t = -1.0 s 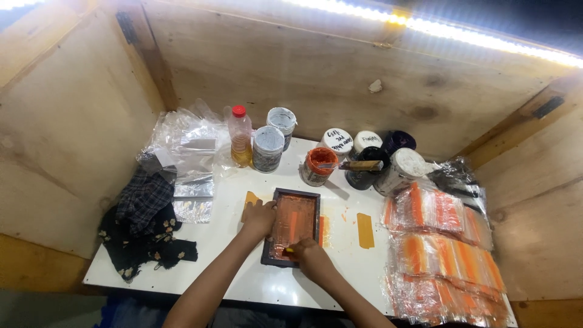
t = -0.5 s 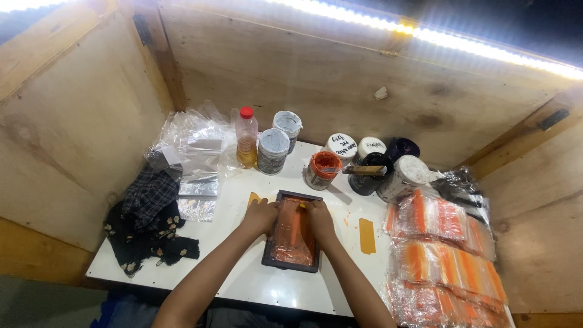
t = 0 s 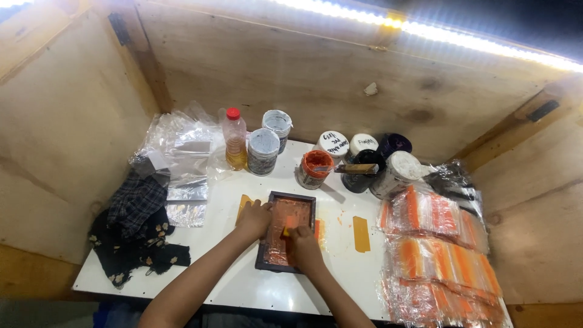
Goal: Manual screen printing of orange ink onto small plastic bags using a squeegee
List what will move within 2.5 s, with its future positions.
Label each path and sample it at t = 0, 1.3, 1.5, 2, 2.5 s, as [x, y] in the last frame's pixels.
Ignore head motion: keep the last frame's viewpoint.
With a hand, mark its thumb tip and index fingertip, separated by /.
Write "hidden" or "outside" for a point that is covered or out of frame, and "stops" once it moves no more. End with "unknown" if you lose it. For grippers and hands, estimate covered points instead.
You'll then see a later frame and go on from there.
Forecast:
small yellow squeegee: [286, 233] [284, 247] [286, 245] [291, 214] [285, 257]
right hand: [288, 244]/[286, 231] [286, 255]/[284, 241] [282, 251]/[282, 245] [290, 217]/[291, 213] [288, 261]/[285, 256]

